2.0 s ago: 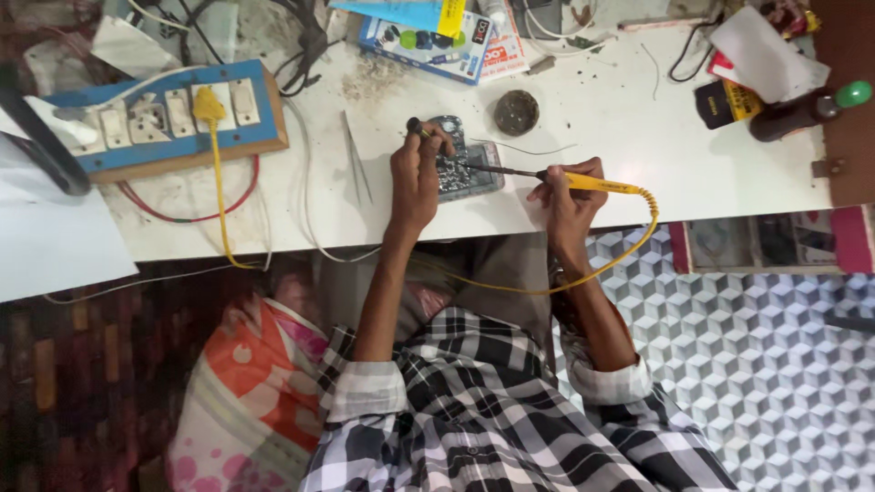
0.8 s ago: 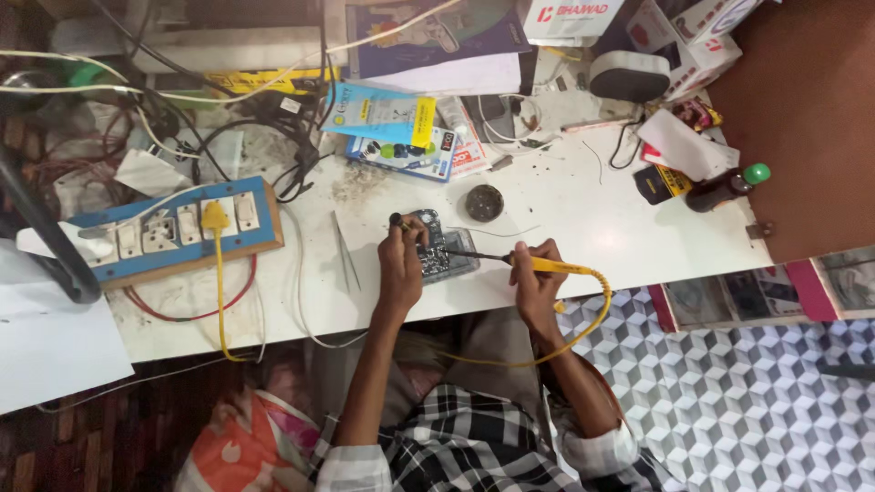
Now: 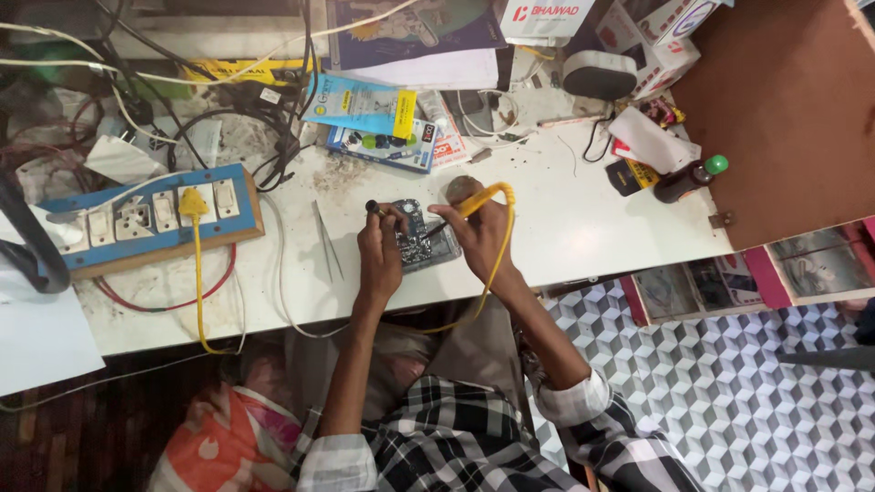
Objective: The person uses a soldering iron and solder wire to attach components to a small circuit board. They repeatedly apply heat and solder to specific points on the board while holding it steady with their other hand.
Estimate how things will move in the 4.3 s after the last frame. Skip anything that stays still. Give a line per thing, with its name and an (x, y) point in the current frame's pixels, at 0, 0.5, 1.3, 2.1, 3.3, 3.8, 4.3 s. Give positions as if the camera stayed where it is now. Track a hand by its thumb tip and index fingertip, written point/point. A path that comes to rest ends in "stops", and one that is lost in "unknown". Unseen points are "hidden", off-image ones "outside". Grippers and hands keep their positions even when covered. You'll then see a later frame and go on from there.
yellow soldering iron: (466, 208) (483, 227) (498, 228) (529, 244) (517, 251) (510, 253) (510, 262)
green and black screwdriver: (383, 213) (381, 215) (379, 213) (379, 220) (370, 226) stops
left hand: (389, 213)/(399, 219) (384, 214)/(397, 217) (382, 213)/(392, 217) (386, 215)/(397, 222) (378, 226)/(387, 225) (379, 226)/(386, 227) (372, 233)/(381, 232)
right hand: (438, 208)/(453, 201) (462, 212)/(472, 225) (493, 213)/(489, 230) (551, 232)/(528, 252) (528, 248)/(515, 249) (511, 249)/(506, 250) (511, 250)/(509, 264)

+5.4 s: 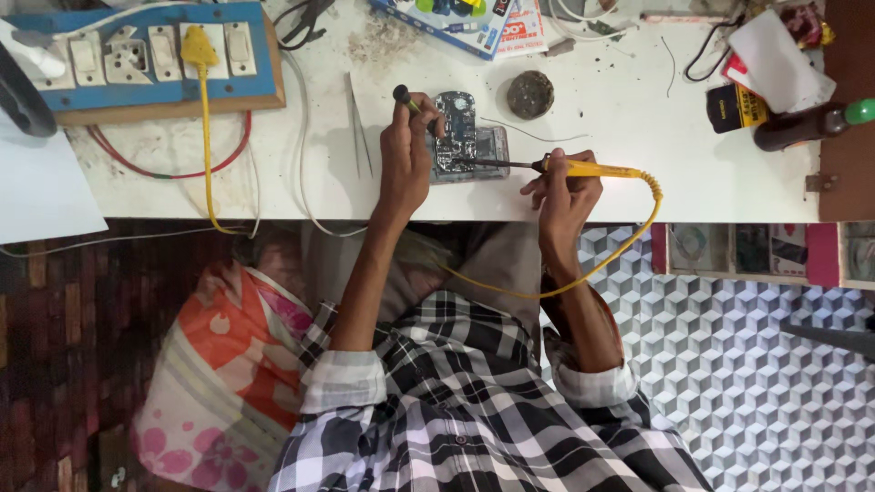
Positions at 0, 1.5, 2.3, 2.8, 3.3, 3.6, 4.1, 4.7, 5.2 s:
yellow soldering iron: (563, 168) (550, 174) (560, 182) (592, 169) (637, 159) (621, 167) (629, 154) (629, 159) (626, 168)
green and black screwdriver: (414, 107) (407, 103) (416, 111) (424, 103) (434, 124) (431, 122) (437, 110) (447, 113) (439, 118)
left hand: (424, 107)/(434, 112) (418, 106)/(428, 110) (430, 114)/(439, 115) (436, 107)/(442, 105) (439, 123)/(447, 108) (445, 115)/(450, 103) (448, 113)/(451, 113) (457, 116)/(463, 87) (451, 120)/(419, 72)
right hand: (560, 149)/(554, 168) (539, 160)/(541, 173) (552, 169)/(554, 179) (594, 164)/(583, 165) (642, 159)/(628, 149) (629, 160)/(618, 155) (637, 155)/(619, 148) (640, 158)/(619, 150) (645, 163)/(616, 162)

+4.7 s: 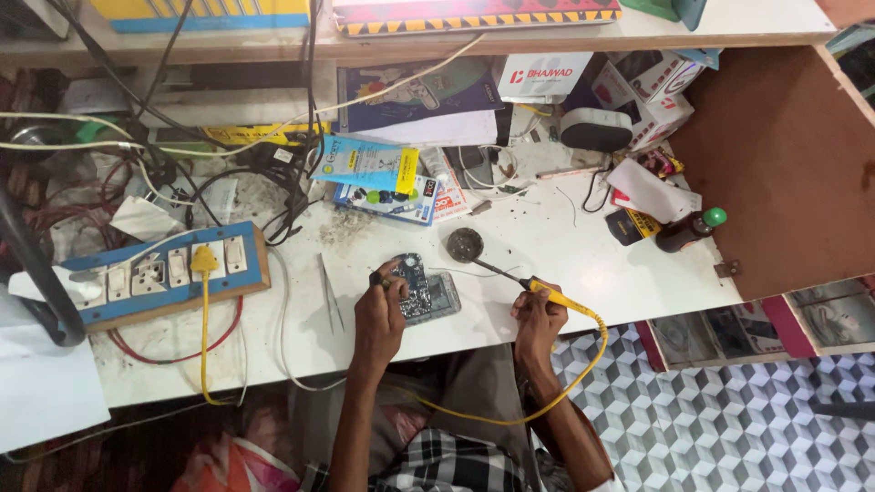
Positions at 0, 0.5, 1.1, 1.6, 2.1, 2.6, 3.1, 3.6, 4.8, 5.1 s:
yellow soldering iron: (543, 288) (543, 295) (538, 297) (526, 307) (510, 308) stops
left hand: (393, 283)/(395, 263) (391, 287)/(359, 260) (398, 294)/(382, 277) (393, 302)/(381, 280) (390, 303)/(377, 276) (387, 306)/(374, 277) (385, 305)/(369, 276) (386, 304)/(371, 278) (384, 298)/(369, 275) (382, 297)/(364, 274)
right hand: (549, 286)/(534, 283) (554, 288)/(535, 293) (545, 290)/(532, 296) (529, 292)/(525, 308) (509, 296)/(502, 305) (509, 295)/(502, 305) (513, 297)/(508, 311) (508, 294)/(501, 304) (502, 294)/(503, 311) (508, 293)/(508, 310)

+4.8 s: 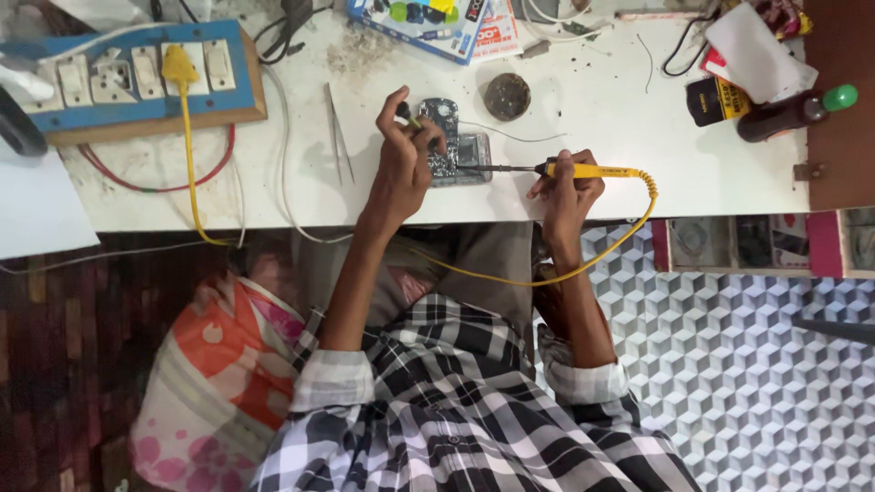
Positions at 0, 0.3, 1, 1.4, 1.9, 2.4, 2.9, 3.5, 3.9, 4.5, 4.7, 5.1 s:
yellow soldering iron: (563, 169) (569, 170) (605, 157) (607, 152) (605, 144) (607, 143) (598, 150) (571, 164) (573, 171) stops
green and black screwdriver: (414, 123) (411, 117) (405, 115) (590, 88) (711, 386) (595, 176) (431, 100) (421, 120) (424, 128) stops
left hand: (423, 126)/(408, 90) (420, 124)/(401, 87) (424, 117)/(402, 83) (589, 66)/(585, 21) (728, 366)/(718, 347) (579, 149)/(576, 96) (442, 108)/(428, 70) (429, 123)/(424, 104) (435, 130)/(434, 126) (435, 138)/(438, 122) (435, 136)/(439, 125) (436, 135)/(438, 130)
right hand: (566, 150)/(559, 171) (574, 150)/(565, 171) (619, 144)/(598, 155) (613, 142)/(593, 156) (614, 131)/(592, 145) (618, 128)/(597, 142) (609, 137)/(593, 148) (580, 148)/(566, 165) (581, 154)/(569, 170) (575, 154)/(563, 170) (575, 155)/(565, 174) (573, 156)/(565, 177)

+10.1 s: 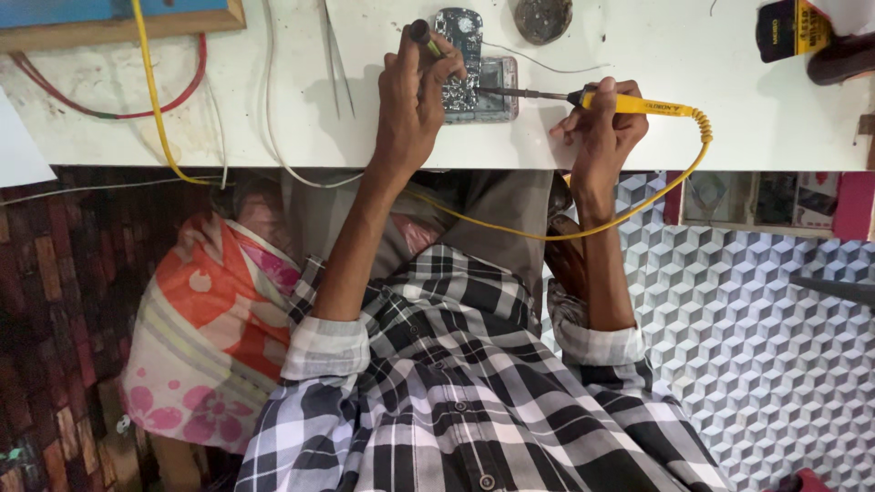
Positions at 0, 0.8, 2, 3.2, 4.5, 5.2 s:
left hand: (448, 51)/(449, 42) (450, 50)/(452, 34) (449, 51)/(443, 24) (451, 54)/(452, 44) (447, 48)/(448, 47) (441, 47)/(443, 50)

